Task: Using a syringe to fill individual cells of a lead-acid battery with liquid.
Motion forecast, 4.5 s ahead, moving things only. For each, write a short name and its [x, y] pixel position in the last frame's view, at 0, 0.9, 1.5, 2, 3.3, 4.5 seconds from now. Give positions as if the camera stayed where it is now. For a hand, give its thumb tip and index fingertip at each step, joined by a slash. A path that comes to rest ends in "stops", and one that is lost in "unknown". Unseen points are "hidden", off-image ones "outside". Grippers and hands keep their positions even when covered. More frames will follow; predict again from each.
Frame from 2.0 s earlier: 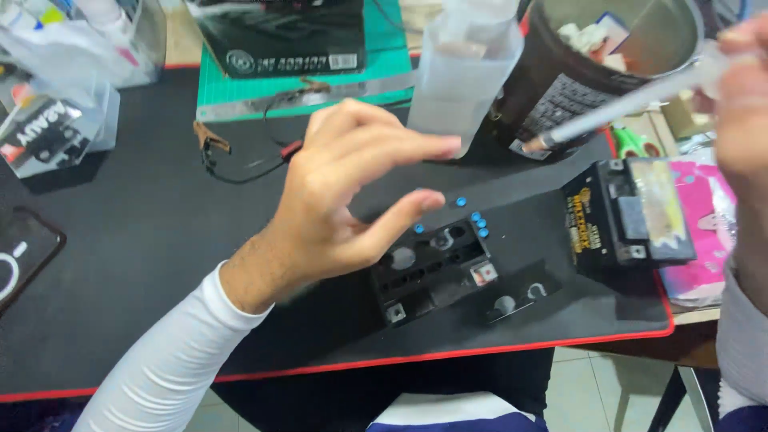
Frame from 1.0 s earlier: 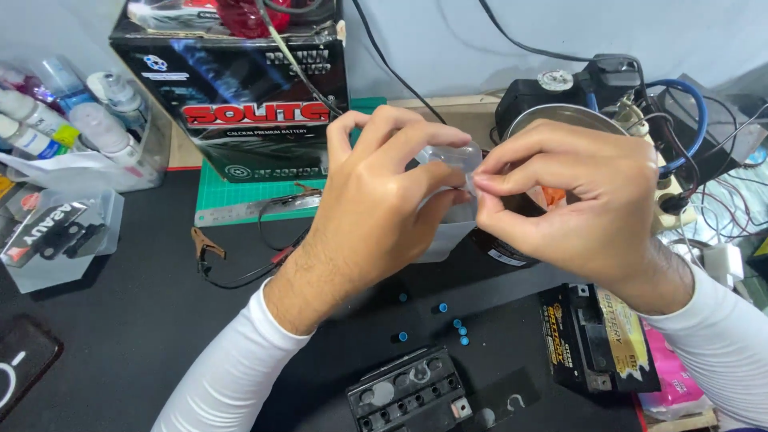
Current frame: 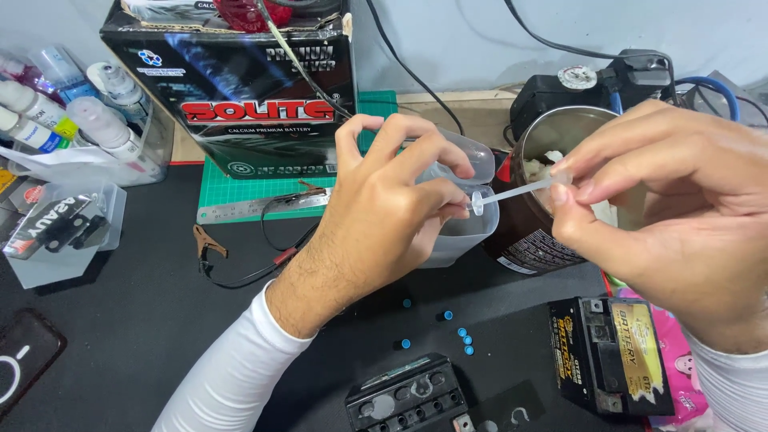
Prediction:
clear plastic syringe: [478, 203] [480, 200] [490, 189] [494, 186] [494, 193] [492, 195]
left hand: [458, 191]/[449, 211] [457, 194]/[456, 206] [443, 184]/[451, 188] [395, 174]/[433, 168] [456, 210]/[452, 215] [462, 208]/[451, 215]
right hand: [548, 176]/[588, 195] [552, 168]/[590, 187] [562, 137]/[558, 136] [567, 134]/[563, 134] [594, 136]/[606, 138] [541, 167]/[546, 162]

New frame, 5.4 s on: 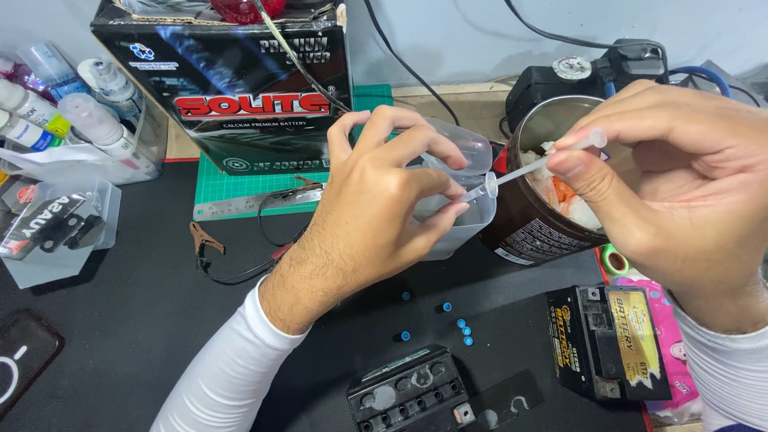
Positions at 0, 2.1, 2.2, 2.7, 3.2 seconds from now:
clear plastic syringe: [491, 185] hidden [542, 334] [540, 342] [586, 313]
left hand: [461, 199]/[446, 208] [310, 289]/[292, 280] [287, 331]/[275, 309] [284, 418]/[275, 372] outside/[351, 386]

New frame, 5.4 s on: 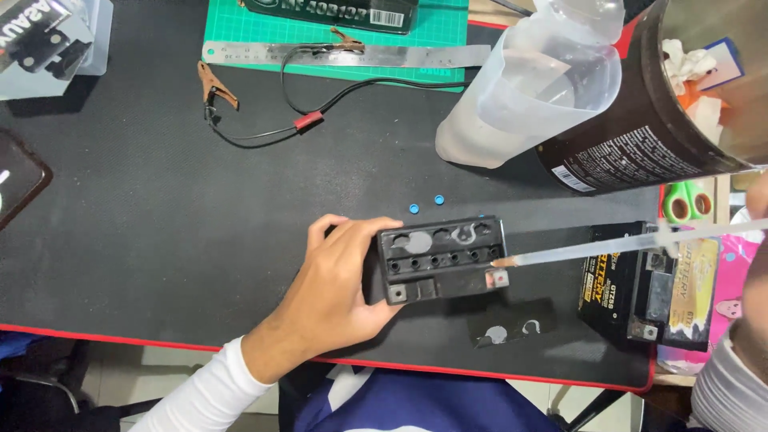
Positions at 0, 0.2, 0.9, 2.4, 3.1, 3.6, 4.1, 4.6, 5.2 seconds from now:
clear plastic syringe: [662, 239] [598, 239] [558, 247] [559, 254] [555, 253] [549, 254] [537, 255] [524, 255] [525, 250]
left hand: [399, 290]/[398, 230] [408, 291]/[397, 228] [412, 284]/[411, 215] [468, 257]/[452, 219] stops
right hand: [762, 220]/[756, 229] [761, 216]/[719, 210] [682, 236]/[689, 227] [652, 239]/[740, 238] [626, 250]/[671, 249] [616, 251]/[642, 256] [597, 248]/[607, 257] [577, 244]/[584, 263] [579, 241]/[597, 254]

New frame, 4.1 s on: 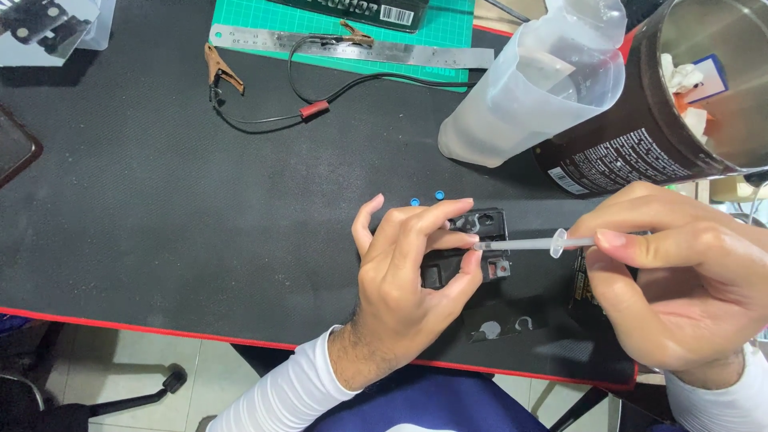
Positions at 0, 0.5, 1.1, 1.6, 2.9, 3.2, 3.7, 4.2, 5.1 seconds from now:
clear plastic syringe: [540, 244] [528, 244] [528, 239] [528, 239] [560, 245] [561, 248] [566, 248] [565, 251] [566, 244]
left hand: [472, 245]/[463, 209] [472, 245]/[463, 209] [472, 244]/[463, 208] [482, 245]/[479, 243] [478, 240]/[475, 246] [479, 239]/[478, 246] [480, 242]/[474, 245] [479, 243]/[474, 247] [469, 235]/[474, 223]
right hand: [596, 240]/[609, 245] [577, 235]/[586, 251] [580, 233]/[597, 243] [573, 226]/[578, 229] [708, 259]/[728, 235] [672, 258]/[693, 250] [656, 261]/[669, 254] [640, 262]/[646, 260] [673, 251]/[695, 238]

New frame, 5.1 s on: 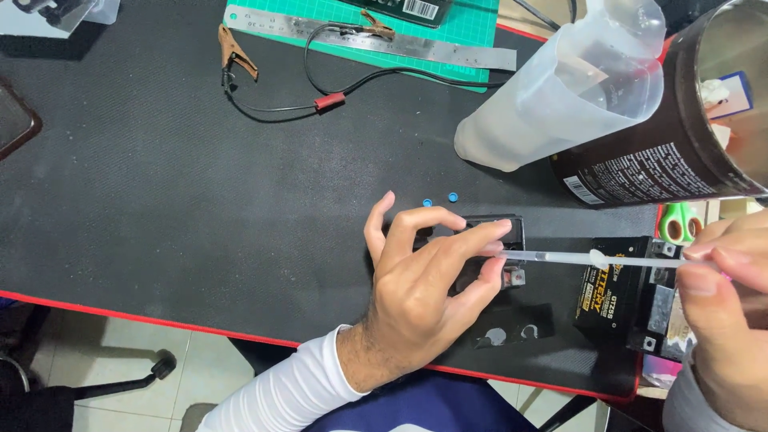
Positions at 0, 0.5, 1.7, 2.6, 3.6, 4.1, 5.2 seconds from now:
clear plastic syringe: [588, 258] [558, 256] [593, 262] [597, 263] outside [723, 35] [719, 51]
left hand: [490, 243]/[499, 232] [495, 242]/[498, 225] [491, 244]/[496, 225] [492, 244]/[495, 231] [746, 145]/outside [672, 94]/[675, 49] [667, 63]/[678, 50]
right hand: [694, 271]/[718, 259] [614, 251]/[635, 265] [690, 277]/[711, 279] [711, 285]/[711, 260] outside [747, 8]/[755, 11] outside

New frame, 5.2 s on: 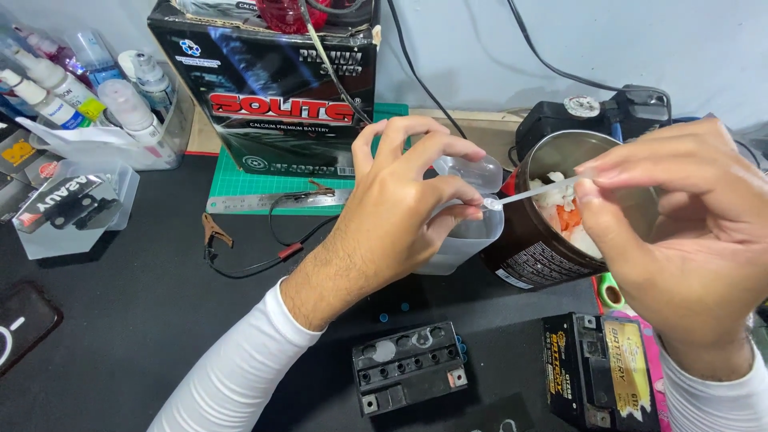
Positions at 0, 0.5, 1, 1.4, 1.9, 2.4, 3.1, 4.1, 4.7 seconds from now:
left hand: [479, 207]/[473, 204] [469, 196]/[460, 199] [478, 204]/[466, 201] [463, 216]/[487, 170] [463, 217]/[479, 153] [462, 216]/[479, 155] [471, 229]/[482, 159] [462, 219]/[458, 219] [454, 212]/[456, 218]
right hand: [583, 167]/[603, 186] [608, 196]/[640, 125] [497, 210]/[499, 166] [497, 192]/[500, 188] [535, 176]/[577, 144] [580, 166]/[654, 129] [569, 161]/[630, 139] [574, 158]/[643, 139] [573, 185]/[622, 117]

